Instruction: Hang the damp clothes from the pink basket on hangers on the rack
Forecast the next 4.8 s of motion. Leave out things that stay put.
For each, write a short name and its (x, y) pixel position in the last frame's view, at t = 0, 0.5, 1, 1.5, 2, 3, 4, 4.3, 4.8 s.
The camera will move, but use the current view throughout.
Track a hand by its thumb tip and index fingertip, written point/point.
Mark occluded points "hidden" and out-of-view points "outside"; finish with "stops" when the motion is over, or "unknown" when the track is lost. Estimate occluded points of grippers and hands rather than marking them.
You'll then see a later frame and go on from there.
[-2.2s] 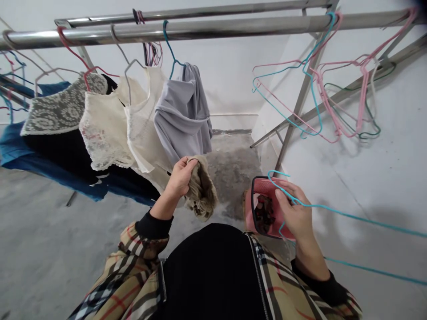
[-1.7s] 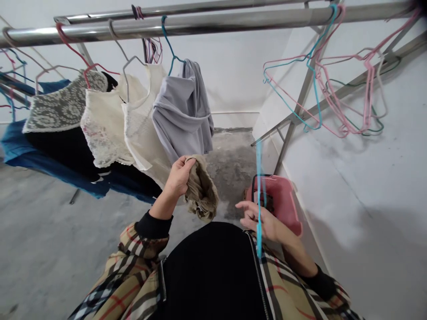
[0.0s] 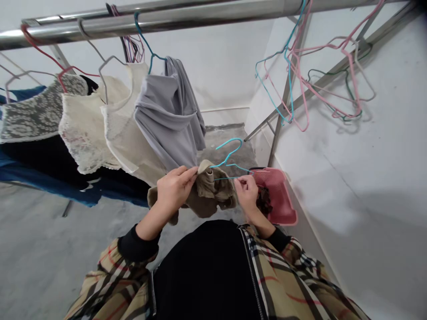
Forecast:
khaki shirt: (204, 191) (203, 192) (212, 186) (207, 186) (215, 187) (208, 186) (215, 181) (213, 180) (252, 173)
turquoise hanger: (223, 169) (212, 170) (203, 168) (200, 164) (214, 170) (219, 167) (186, 158) (191, 155) (223, 121)
left hand: (196, 175)/(200, 170) (183, 175)/(187, 172) (174, 178)/(177, 173) (174, 176)/(177, 174) (191, 179)/(195, 177) (189, 171)/(198, 165) (170, 163)/(173, 159) (176, 160)/(179, 154) (185, 175)/(185, 165)
right hand: (234, 179)/(236, 179) (240, 176)/(236, 173) (255, 166)/(254, 161) (244, 169)/(244, 154) (231, 171)/(227, 169) (235, 178)/(228, 175) (253, 172)/(253, 159) (254, 177)/(250, 173) (289, 147)/(282, 162)

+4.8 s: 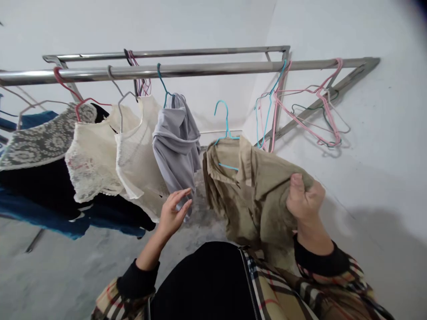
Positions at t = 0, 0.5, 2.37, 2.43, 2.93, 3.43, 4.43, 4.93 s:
khaki shirt: (254, 196) (214, 142) (242, 157) stops
turquoise hanger: (228, 149) (217, 97) hidden hidden hidden (214, 99) stops
red patterned top: hidden hidden (266, 215) (267, 214) (257, 212) (255, 199) (267, 190) (284, 185)
left hand: (190, 201)/(191, 190) (183, 206)/(186, 198) (242, 234)/(238, 237) (244, 232)/(238, 235) unknown
right hand: (293, 176)/(287, 189) (235, 131)/(236, 127) (258, 214)/(255, 216) (258, 213)/(254, 214) (276, 230)/(274, 231) (291, 216)/(286, 218) (300, 161)/(290, 157) (282, 152)/(264, 143)

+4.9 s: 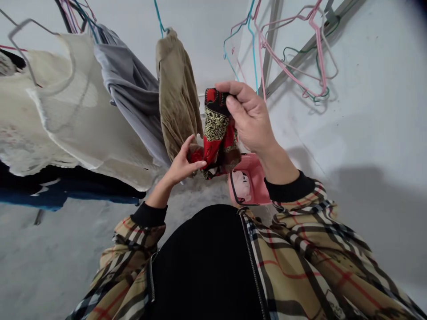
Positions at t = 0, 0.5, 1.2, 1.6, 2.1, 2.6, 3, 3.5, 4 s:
red patterned top: (217, 133) (203, 148) (209, 153) (225, 161) (231, 162) (230, 168) (236, 175) (235, 174) (226, 168)
left hand: (203, 160)/(194, 137) (150, 143)/(153, 142) (166, 147)/(165, 156) (205, 164)/(199, 161) (221, 170)/(219, 164) (218, 168)/(216, 162) (231, 179)/(229, 172) (223, 176)/(228, 170) (198, 157)/(198, 151)
right hand: (230, 95)/(213, 87) (246, 113)/(236, 102) (237, 104)/(235, 118) (213, 122)/(222, 134) (225, 134)/(231, 146) (226, 145)/(233, 158) (228, 148)/(236, 161) (234, 151)/(239, 163) (251, 140)/(250, 150)

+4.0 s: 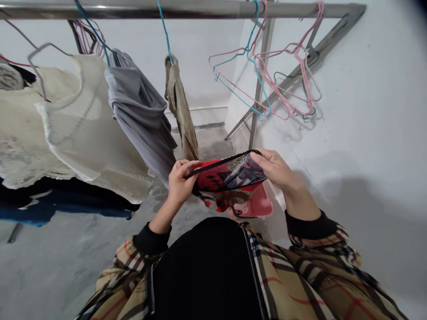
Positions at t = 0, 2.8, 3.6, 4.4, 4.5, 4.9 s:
red patterned top: (225, 180) (195, 187) (201, 196) (197, 192) (197, 191) (204, 187)
turquoise hanger: (244, 78) (253, 192) (236, 168) (213, 173) (213, 172) (205, 168)
left hand: (198, 170)/(198, 163) (196, 166)/(190, 150) (202, 170)/(209, 164) (178, 178)/(184, 172) (178, 177)/(184, 172) (175, 172)/(178, 169)
right hand: (249, 155)/(248, 164) (255, 187)/(247, 188) (233, 186)/(233, 174) (239, 187)/(243, 190) (239, 189)/(243, 192) (249, 181)/(245, 173)

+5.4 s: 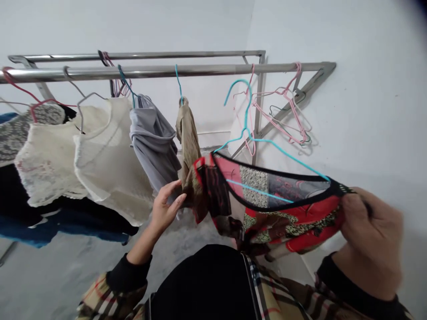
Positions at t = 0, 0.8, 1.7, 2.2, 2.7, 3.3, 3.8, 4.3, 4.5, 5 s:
red patterned top: (264, 209) (219, 151) (213, 146) stops
turquoise hanger: (257, 160) (223, 114) hidden hidden hidden (217, 115) stops
white garment with blue trim: (248, 229) (248, 229) (248, 229) (251, 213) (251, 206) (236, 213) (191, 210) (177, 217) (187, 205) (196, 196)
left hand: (184, 194)/(181, 181) (208, 210)/(211, 205) (237, 227)/(237, 226) (223, 231)/(220, 233) (232, 229)/(227, 230) (235, 209)/(232, 210) (185, 194)/(190, 194) (163, 187)/(176, 192) (171, 196)/(174, 191) (168, 197)/(167, 178)
right hand: (342, 196)/(347, 217) (230, 136)/(228, 137) unknown

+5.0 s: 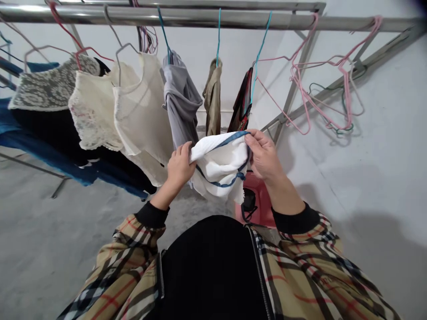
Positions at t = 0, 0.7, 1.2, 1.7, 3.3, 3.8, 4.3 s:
white garment with blue trim: (220, 163) (210, 179) (228, 182) (240, 177) (214, 174) (227, 175) (224, 184)
pink hanger: (287, 89) (287, 89) (287, 89) (287, 89) hidden (253, 195) (249, 183)
left hand: (191, 162)/(191, 143) (216, 155)/(217, 162) (226, 179)/(220, 173) (226, 169)/(223, 169) (214, 162)/(217, 154) (229, 171)/(231, 160) (224, 170)/(226, 167)
right hand: (245, 134)/(241, 135) (218, 179)/(217, 162) (232, 161)/(228, 157) (262, 165)/(255, 159) unknown

